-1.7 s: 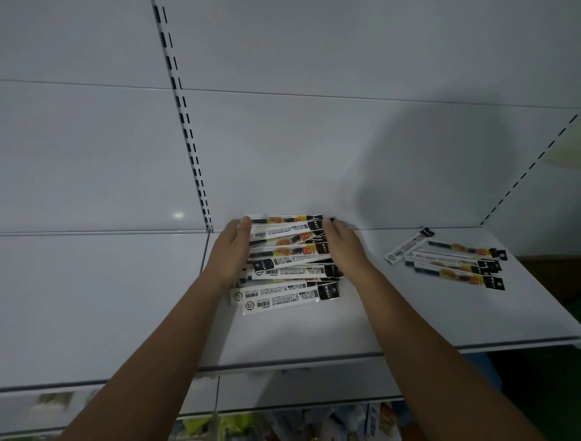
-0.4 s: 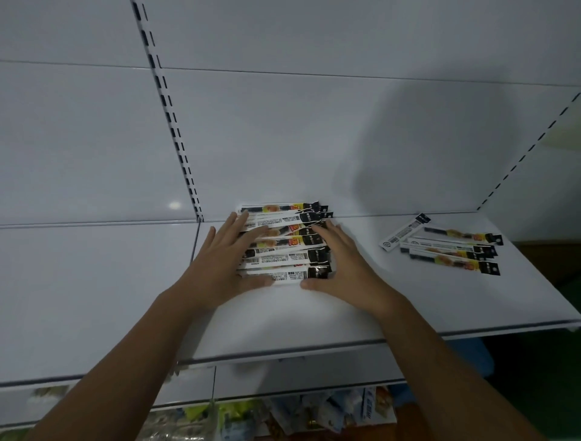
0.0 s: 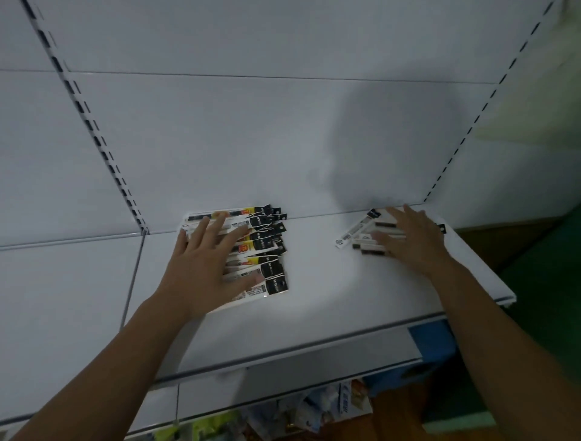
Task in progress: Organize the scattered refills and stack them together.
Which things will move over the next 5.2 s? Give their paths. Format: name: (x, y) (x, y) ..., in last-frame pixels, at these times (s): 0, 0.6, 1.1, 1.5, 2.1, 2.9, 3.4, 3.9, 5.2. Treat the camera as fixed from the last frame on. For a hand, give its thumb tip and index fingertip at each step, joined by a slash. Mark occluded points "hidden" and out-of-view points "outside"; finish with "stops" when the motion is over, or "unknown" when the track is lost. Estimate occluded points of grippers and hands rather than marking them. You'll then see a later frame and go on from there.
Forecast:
large pile of pen refill packets: (238, 253) (242, 252) (240, 257) (244, 256) (245, 263) (246, 266) (244, 266) (236, 269) (239, 259)
small pile of pen refill packets: (395, 240) (325, 248) (310, 248) (288, 256) hidden hidden hidden hidden hidden
single white refill packet: (358, 228) (325, 218) (323, 218) (323, 218) (323, 218) (322, 218) (309, 201) hidden hidden
left hand: (261, 273)/(246, 222) (262, 267)/(245, 227) (230, 252)/(213, 221) (235, 258)/(213, 227) (226, 238)/(208, 223) (212, 239)/(200, 217) (221, 250)/(204, 222) (211, 241)/(204, 218) (199, 219)/(208, 220)
right hand: (372, 232)/(386, 208) (295, 250)/(298, 235) (335, 237)/(336, 232) (303, 231)/(303, 223) (293, 232)/(289, 223) (325, 227)/(320, 213) (314, 204)/(311, 206) (239, 319)/(226, 251) (272, 204)/(274, 220)

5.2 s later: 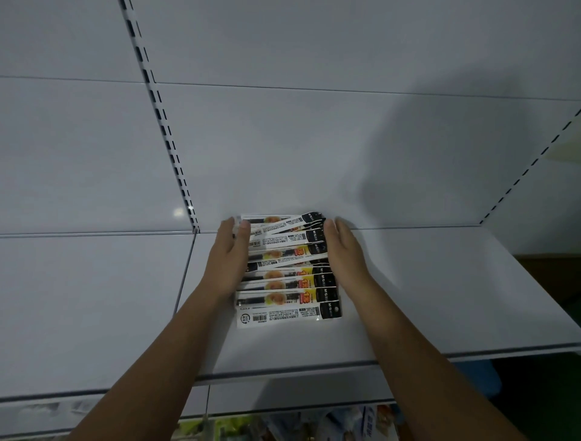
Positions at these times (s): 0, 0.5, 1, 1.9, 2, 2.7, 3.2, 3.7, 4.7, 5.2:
large pile of pen refill packets: (286, 267) (288, 270) (288, 275) (285, 274) (283, 273) (272, 277) stops
bunch of pen refill packets: hidden hidden hidden hidden hidden (275, 266) (270, 252) (259, 235) (240, 231) (226, 229)
pen refill packet: hidden hidden hidden hidden hidden (289, 316) (289, 315) (284, 267) hidden hidden
left hand: (251, 224)/(258, 226) (265, 221)/(257, 222) (270, 238)/(263, 215) (288, 322)/(290, 311) (282, 317)/(287, 306) (261, 275)/(277, 262) (261, 269)/(276, 255) (264, 243)/(282, 250) (247, 233)/(239, 265) (238, 234)/(243, 251)
right hand: (323, 216)/(319, 231) (303, 217)/(302, 220) (300, 233)/(299, 219) (313, 298)/(310, 285) (316, 296)/(311, 286) (321, 293)/(318, 286) (309, 325)/(308, 303) (304, 250)/(300, 243) (291, 301)/(297, 273) (294, 303)/(295, 294)

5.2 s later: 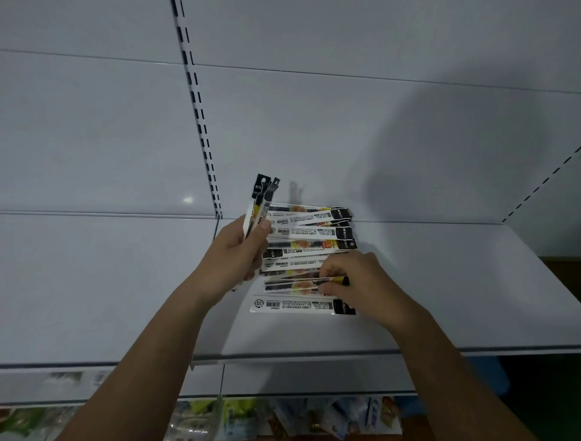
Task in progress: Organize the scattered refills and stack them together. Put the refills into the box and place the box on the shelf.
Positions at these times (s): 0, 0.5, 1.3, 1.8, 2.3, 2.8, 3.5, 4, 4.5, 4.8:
bunch of pen refill packets: (257, 214) (292, 218) (259, 224) (270, 237) (247, 244) (54, 326) hidden hidden outside outside
pen refill packet: (304, 280) (313, 231) hidden hidden hidden hidden hidden hidden hidden hidden
small bunch of pen refill packets: hidden (309, 301) (296, 301) (303, 289) (286, 275) (104, 364) outside outside outside outside
left hand: (269, 219)/(273, 236) (316, 236)/(310, 244) (273, 239)/(277, 251) (283, 263)/(276, 266) (260, 276)/(255, 275) (92, 362)/(87, 359) outside outside outside outside
right hand: (316, 290)/(318, 281) (307, 240)/(301, 231) (303, 316)/(308, 290) (313, 291)/(314, 284) (293, 262)/(304, 274) (92, 357)/(113, 360) outside outside outside outside

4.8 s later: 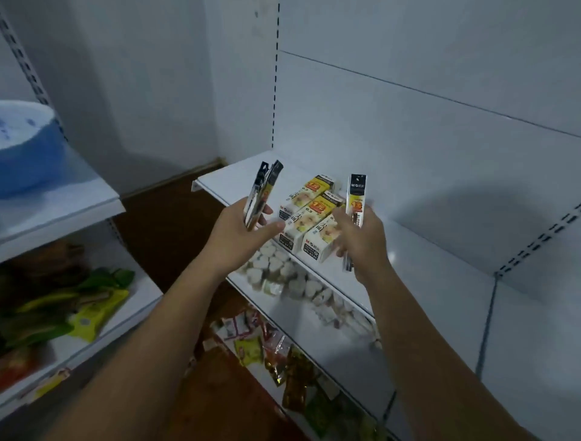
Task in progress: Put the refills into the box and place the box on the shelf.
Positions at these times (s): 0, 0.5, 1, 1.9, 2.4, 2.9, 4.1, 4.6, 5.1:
bunch of pen refill packets: (260, 198) (312, 196) (335, 173) (378, 176) (392, 170) (392, 171) (377, 170) (376, 174) (386, 175)
small bunch of pen refill packets: (354, 216) (367, 221) (381, 223) (439, 223) (536, 120) (433, 188) hidden hidden hidden
yellow and white refill box: (329, 233) (334, 230) (356, 234) (387, 227) (408, 216) (409, 213) (392, 210) (404, 201) (404, 192)
pair of yellow and black refill packets: hidden hidden hidden hidden hidden hidden (405, 181) (506, 140) (444, 165)
left hand: (283, 221)/(269, 216) (320, 219)/(311, 197) (333, 189)/(330, 186) (399, 201)/(395, 192) (410, 203)/(418, 181) (408, 204)/(416, 180) (387, 181)/(391, 195) (399, 191)/(392, 186) (406, 199)/(403, 184)
right hand: (337, 210)/(342, 216) (332, 215)/(364, 204) (357, 223)/(379, 205) (416, 212)/(412, 222) (530, 120)/(517, 115) (454, 154)/(455, 150) (399, 177)/(397, 176) (511, 133)/(499, 142) (441, 162)/(443, 162)

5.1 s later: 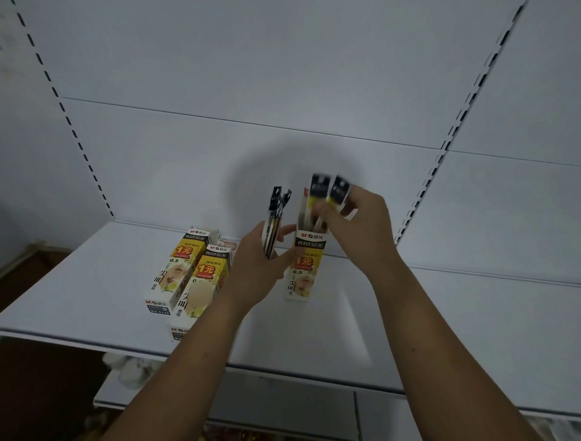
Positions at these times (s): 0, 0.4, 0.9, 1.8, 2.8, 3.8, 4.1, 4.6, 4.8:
bunch of pen refill packets: (273, 227) (265, 246) (263, 243) (269, 226) (260, 243) (339, 197) (344, 172) (311, 221) hidden
pair of yellow and black refill packets: (323, 202) (311, 223) hidden hidden hidden hidden hidden hidden hidden
pair of white refill packets: hidden hidden (294, 253) (337, 177) (308, 222) hidden hidden hidden hidden
left hand: (302, 245)/(294, 233) (269, 243)/(288, 240) (283, 253)/(293, 251) (297, 247)/(282, 240) (268, 234)/(289, 241) (294, 227)/(299, 235) (307, 258)/(290, 214) (307, 260)/(301, 225) (314, 255)/(308, 222)
right hand: (320, 201)/(321, 199) (338, 210)/(337, 211) (308, 240)/(300, 238) (345, 165)/(345, 174) (330, 227)/(326, 233) (351, 183)/(348, 192) (358, 159)/(358, 173) (327, 209)/(328, 197) (331, 222)/(338, 202)

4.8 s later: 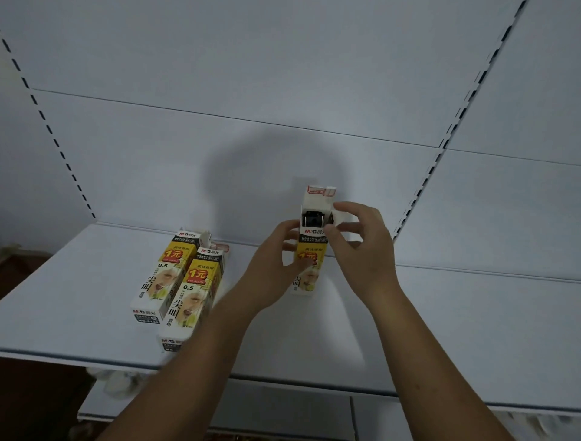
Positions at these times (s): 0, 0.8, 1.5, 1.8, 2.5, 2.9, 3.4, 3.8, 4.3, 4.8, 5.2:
yellow and white refill box: (310, 252) (342, 240) (489, 326) hidden hidden hidden hidden hidden hidden hidden hidden
left hand: (311, 257)/(304, 223) (340, 259)/(330, 232) outside outside outside outside outside outside outside outside outside
right hand: (330, 223)/(336, 203) (374, 262)/(393, 233) outside outside outside outside outside outside outside outside outside

